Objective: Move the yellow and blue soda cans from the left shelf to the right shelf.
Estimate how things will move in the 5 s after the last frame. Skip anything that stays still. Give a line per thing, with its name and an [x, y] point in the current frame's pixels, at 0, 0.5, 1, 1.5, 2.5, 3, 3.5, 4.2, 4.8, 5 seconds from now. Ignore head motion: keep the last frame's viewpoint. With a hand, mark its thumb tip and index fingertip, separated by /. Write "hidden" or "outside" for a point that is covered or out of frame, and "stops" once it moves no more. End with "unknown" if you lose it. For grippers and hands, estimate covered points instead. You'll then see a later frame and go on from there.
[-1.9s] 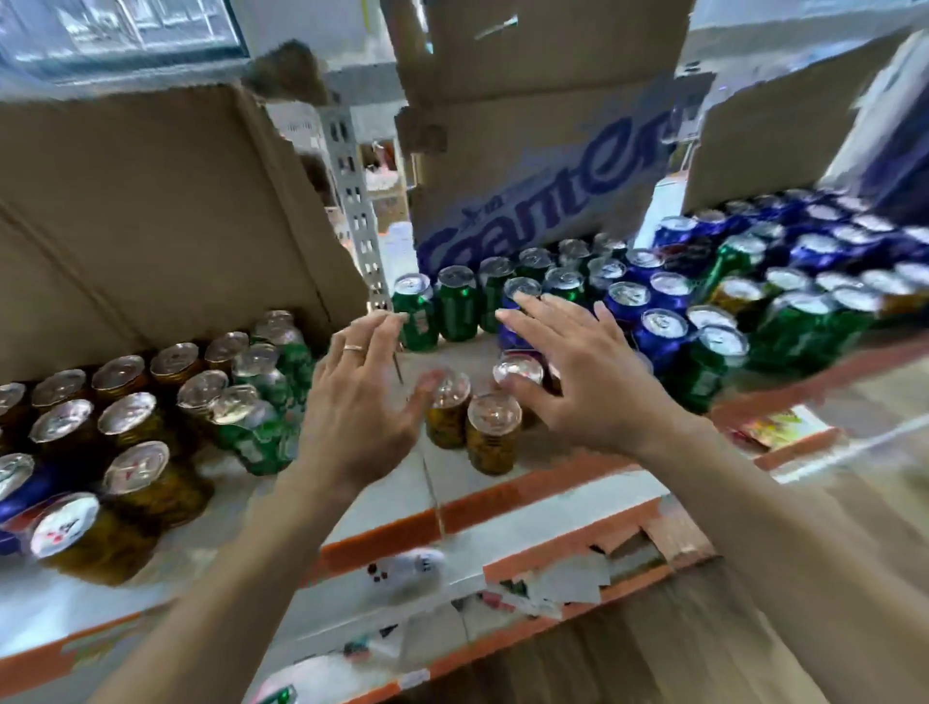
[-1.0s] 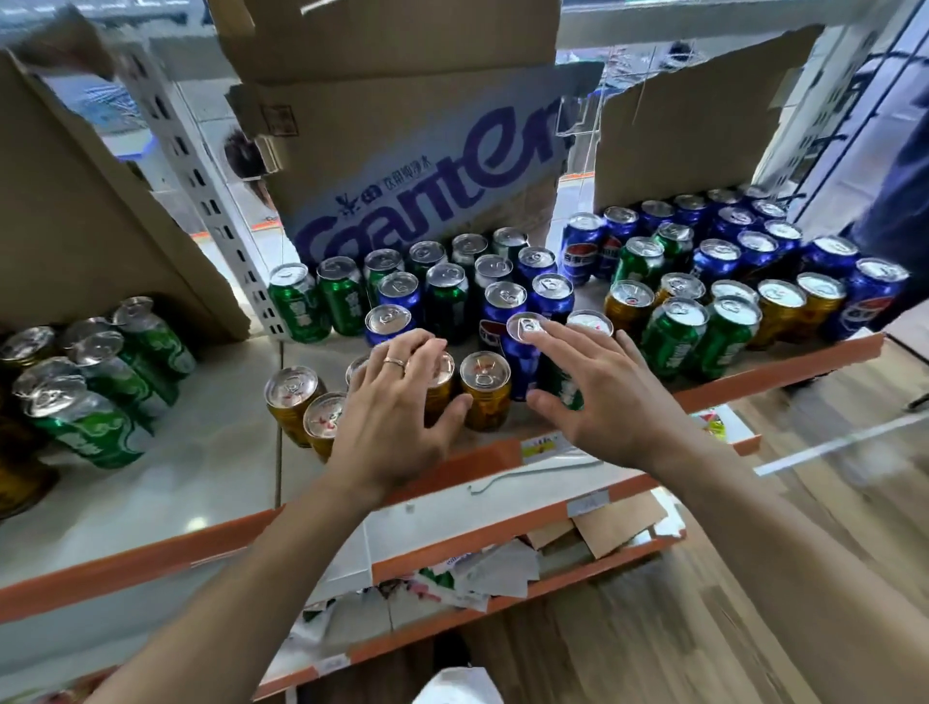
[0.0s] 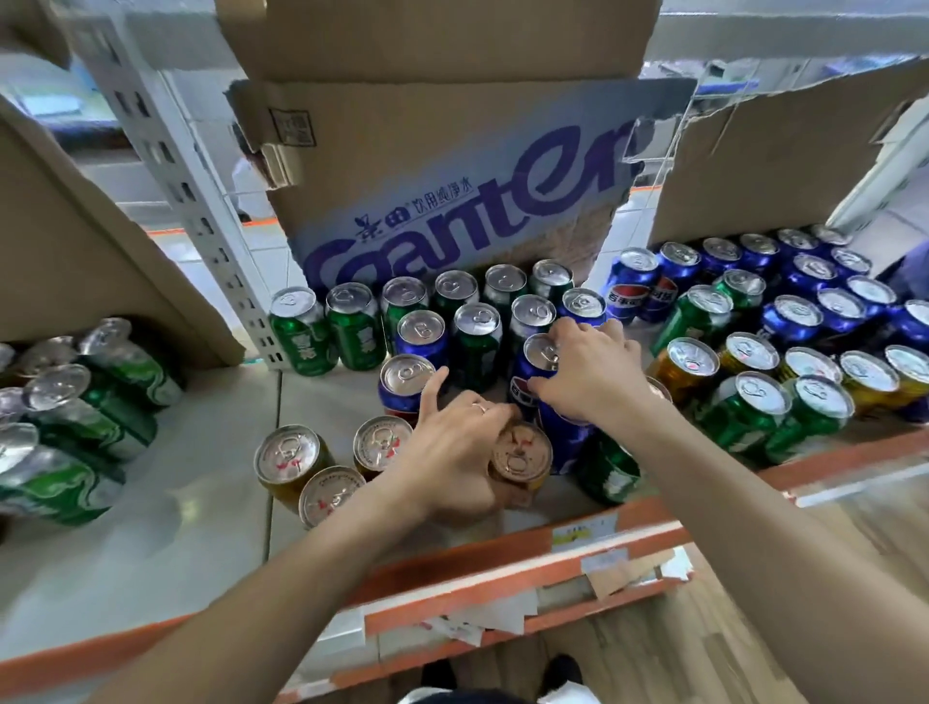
yellow Red Bull can: [520, 460] [426, 330] [464, 314] [616, 313] [751, 251] [772, 241] [755, 251] [757, 256] [643, 290] [562, 323]
blue Pepsi can: [534, 373] [533, 376] [589, 311] [754, 339] [884, 228] [856, 235] [816, 265] [818, 278] [876, 268] hidden
left hand: [537, 494]/[516, 416] [436, 280]/[441, 285] [487, 262]/[471, 266] [649, 272]/[628, 266] [810, 216]/[734, 200] [832, 209]/[754, 193] [798, 227]/[746, 208] [792, 241]/[754, 216] [682, 261]/[630, 243] [598, 300]/[548, 280]
right hand: [526, 378]/[555, 339] [520, 387]/[554, 362] [590, 309]/[624, 232] [759, 337]/[779, 266] [855, 238]/[873, 178] [824, 248]/[833, 195] [783, 285]/[780, 245] [788, 278]/[776, 245] [705, 262]/[674, 215] [621, 294]/[581, 241]

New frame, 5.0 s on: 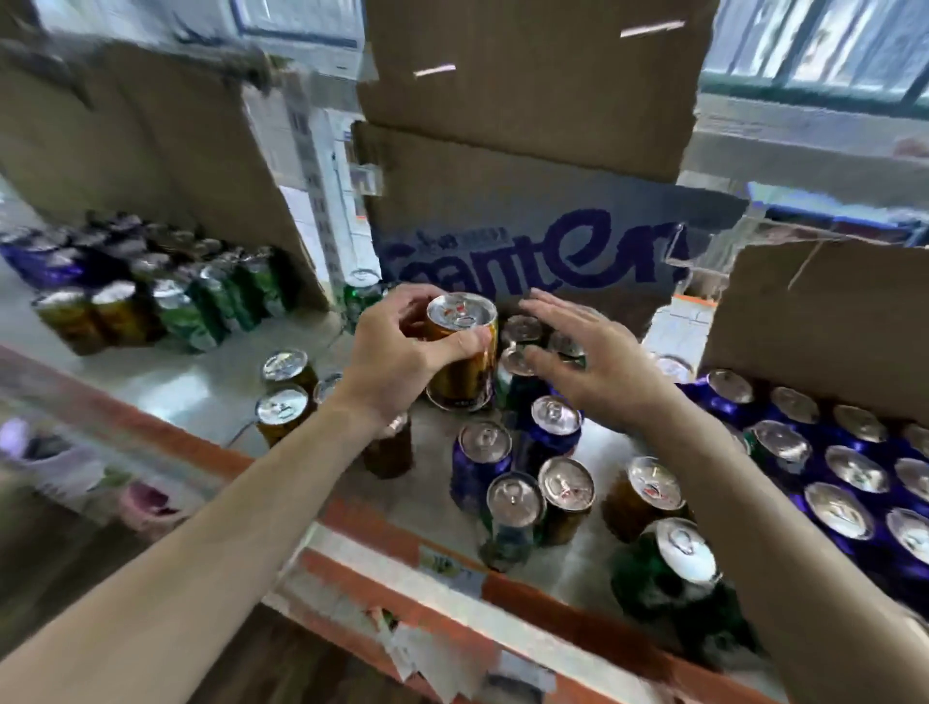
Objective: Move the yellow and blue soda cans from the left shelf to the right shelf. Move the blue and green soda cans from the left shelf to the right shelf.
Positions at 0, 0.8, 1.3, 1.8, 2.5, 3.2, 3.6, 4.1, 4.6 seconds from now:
yellow Red Bull can: [460, 350] outside outside [98, 333] [103, 338] [103, 338] [103, 338] [103, 338] hidden
blue Pepsi can: hidden [64, 269] [64, 269] [64, 269] [64, 269] [46, 267] outside [62, 243] [201, 270]
green soda can: [189, 315] [189, 315] [189, 315] [189, 315] [189, 315] [184, 320] [129, 253] [144, 270] [306, 297]
left hand: [486, 340]/[458, 308] outside outside [97, 328]/[92, 307] [45, 281]/[36, 245] [47, 275]/[53, 231] outside [50, 227]/[85, 202] [202, 265]/[221, 239]
right hand: [524, 351]/[521, 296] outside [10, 333]/[30, 293] [89, 315]/[106, 287] [121, 304]/[149, 272] [133, 332]/[173, 283] [74, 250]/[123, 204] [69, 255]/[150, 218] [260, 289]/[310, 245]

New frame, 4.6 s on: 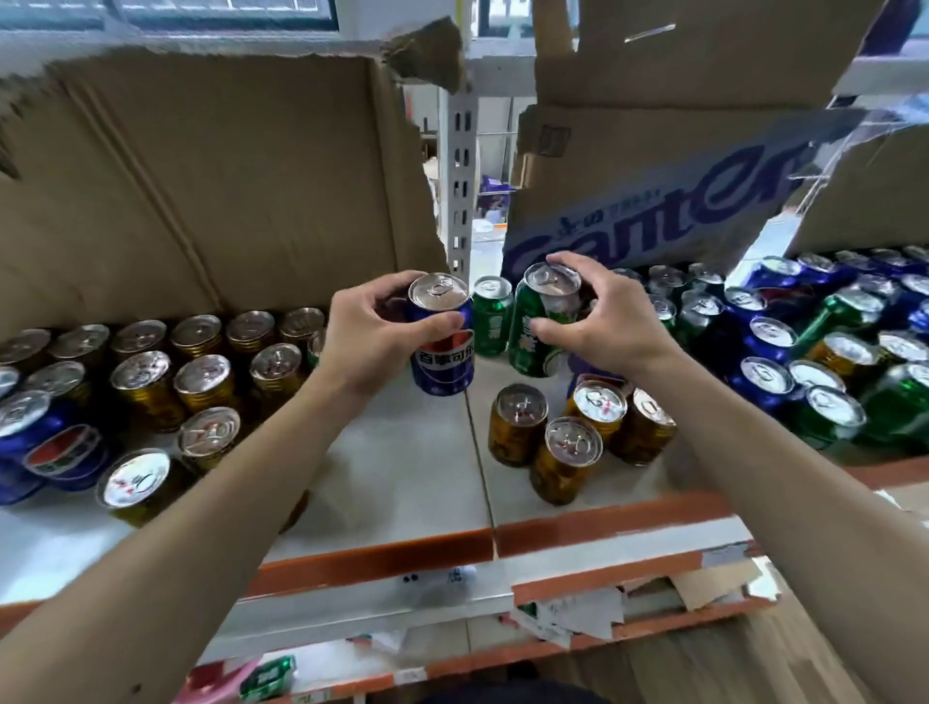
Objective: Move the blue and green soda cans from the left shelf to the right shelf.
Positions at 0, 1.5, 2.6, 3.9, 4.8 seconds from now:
blue Pepsi can: [440, 334] [620, 328] outside [836, 287] [807, 297]
left hand: [457, 326]/[439, 289] [642, 329]/[631, 278] outside [862, 273]/[815, 245] [856, 312]/[782, 282]
right hand: [531, 325]/[548, 258] [678, 362]/[693, 306] outside outside [915, 300]/[882, 279]

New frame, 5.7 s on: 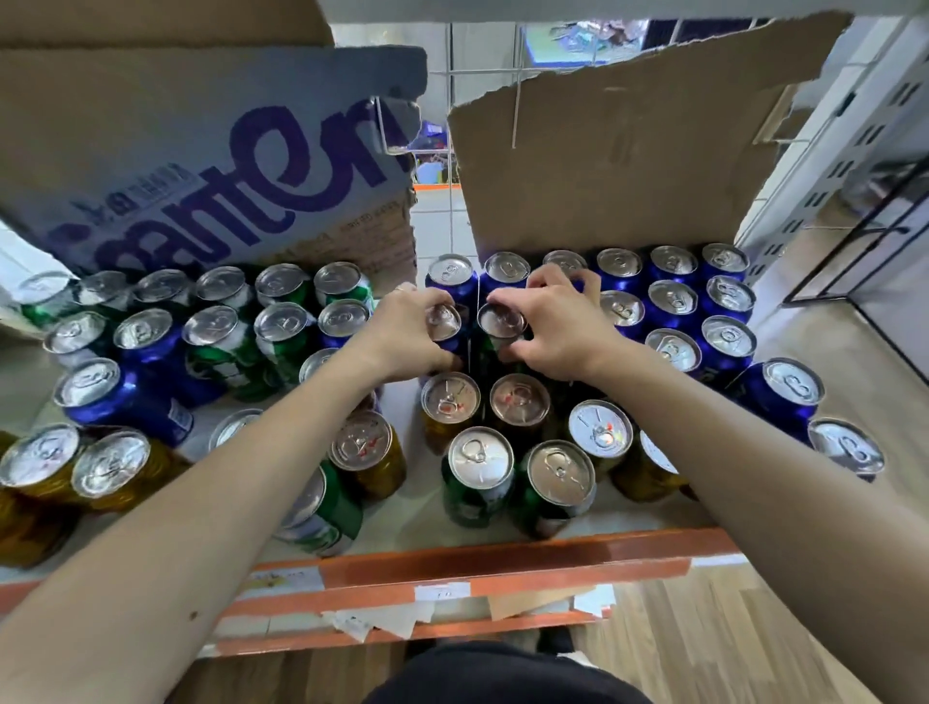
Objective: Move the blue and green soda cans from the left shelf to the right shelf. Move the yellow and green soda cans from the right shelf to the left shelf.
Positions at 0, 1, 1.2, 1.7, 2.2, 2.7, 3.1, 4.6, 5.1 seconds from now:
yellow Red Bull can: [518, 406] [521, 412] [531, 414] [592, 353] [665, 366] [550, 555] [428, 605] outside outside
green soda can: [555, 489] [555, 489] [555, 489] [555, 489] [555, 489] [550, 491] [586, 466] outside outside
left hand: [456, 359]/[452, 297] [533, 432]/[544, 391] [531, 450]/[542, 391] [587, 367]/[569, 271] [628, 278]/[608, 286] [536, 494]/[456, 420] [406, 506]/[376, 455] outside outside
right hand: [506, 347]/[491, 297] [650, 386]/[640, 376] [709, 383]/[683, 373] [840, 363]/[798, 355] [782, 425]/[760, 391] [560, 540]/[545, 436] [600, 529]/[584, 404] outside outside

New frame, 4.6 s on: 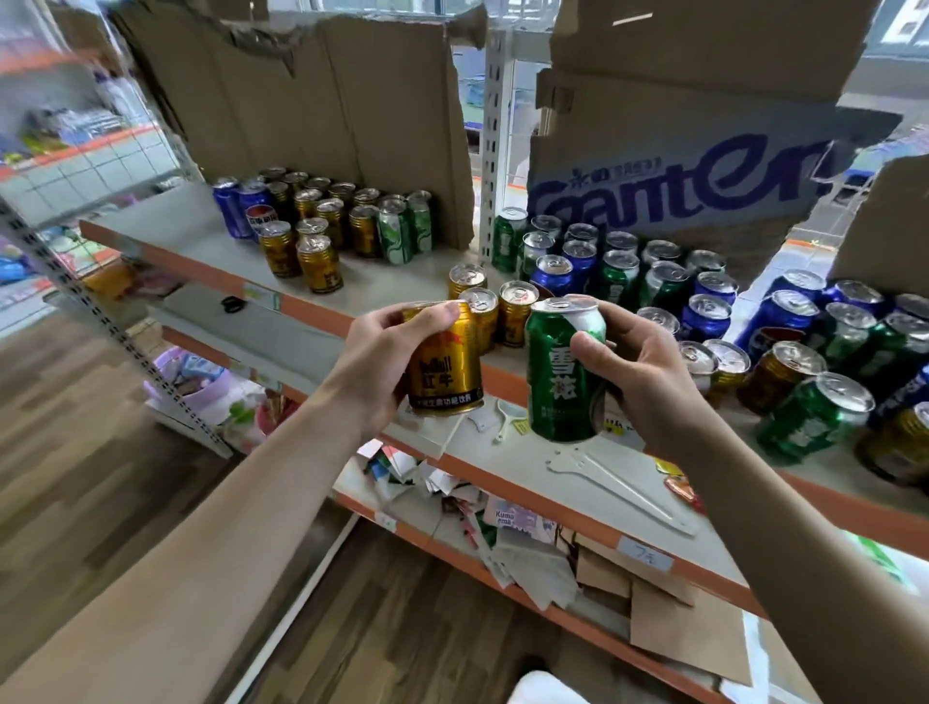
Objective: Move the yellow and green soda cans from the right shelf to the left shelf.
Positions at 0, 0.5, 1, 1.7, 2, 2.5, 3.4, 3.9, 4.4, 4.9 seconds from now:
yellow Red Bull can: [441, 357] [469, 283] [464, 251] [331, 217] [332, 209] [374, 180] [419, 189] [422, 201] [384, 183] [269, 150]
green soda can: [566, 369] [568, 290] [549, 278] [419, 268] [416, 247] [446, 208] [492, 242] [499, 253] stops
left hand: [459, 312]/[456, 319] [489, 236]/[465, 243] [484, 211]/[464, 217] [356, 196]/[365, 197] [354, 188]/[366, 191] [393, 160]/[397, 164] [439, 175]/[432, 168] [440, 187]/[433, 182] [401, 172]/[392, 161] [282, 140]/[272, 129]
right hand: [574, 345]/[563, 303] [575, 268]/[568, 222] [545, 258]/[554, 216] [394, 236]/[439, 217] [388, 215]/[437, 199] [420, 182]/[465, 167] [469, 229]/[504, 213] [476, 240]/[512, 226] [418, 200]/[439, 178] [322, 183]/[338, 163]

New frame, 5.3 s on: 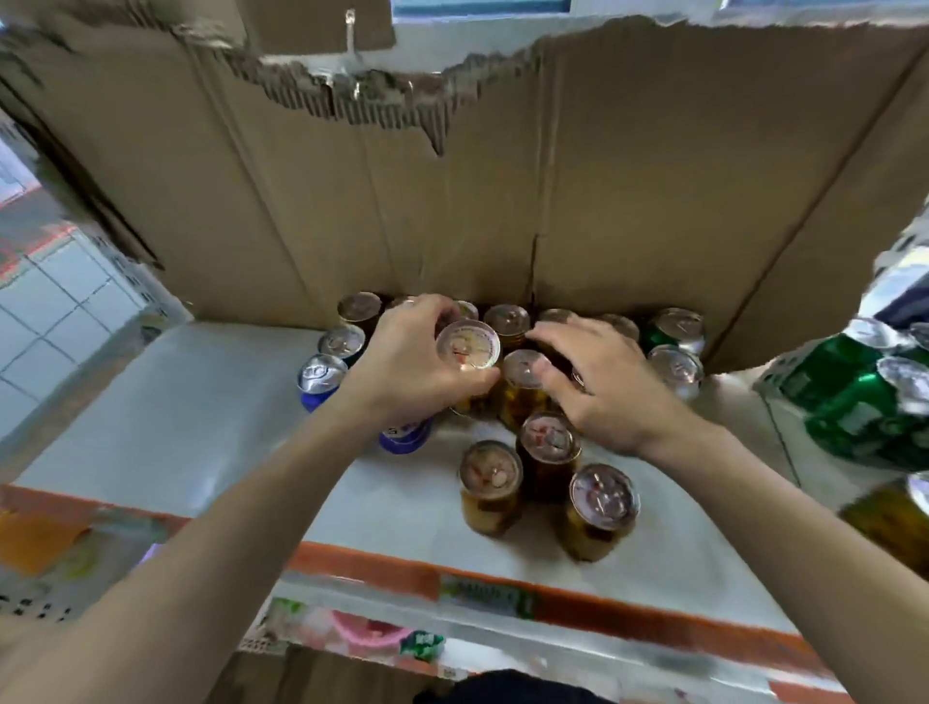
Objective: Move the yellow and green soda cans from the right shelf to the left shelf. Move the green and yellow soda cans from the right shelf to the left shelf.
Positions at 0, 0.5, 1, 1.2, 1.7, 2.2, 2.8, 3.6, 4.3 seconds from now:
yellow Red Bull can: [469, 366] [467, 407] [458, 415] [452, 435] hidden hidden hidden hidden hidden
left hand: [498, 369]/[468, 318] [488, 427]/[482, 370] [491, 397]/[481, 360] [514, 366]/[504, 326] [886, 526]/[853, 419] unknown
right hand: [536, 361]/[526, 328] [536, 368]/[536, 337] [534, 403]/[545, 359] [559, 403]/[576, 354] outside unknown

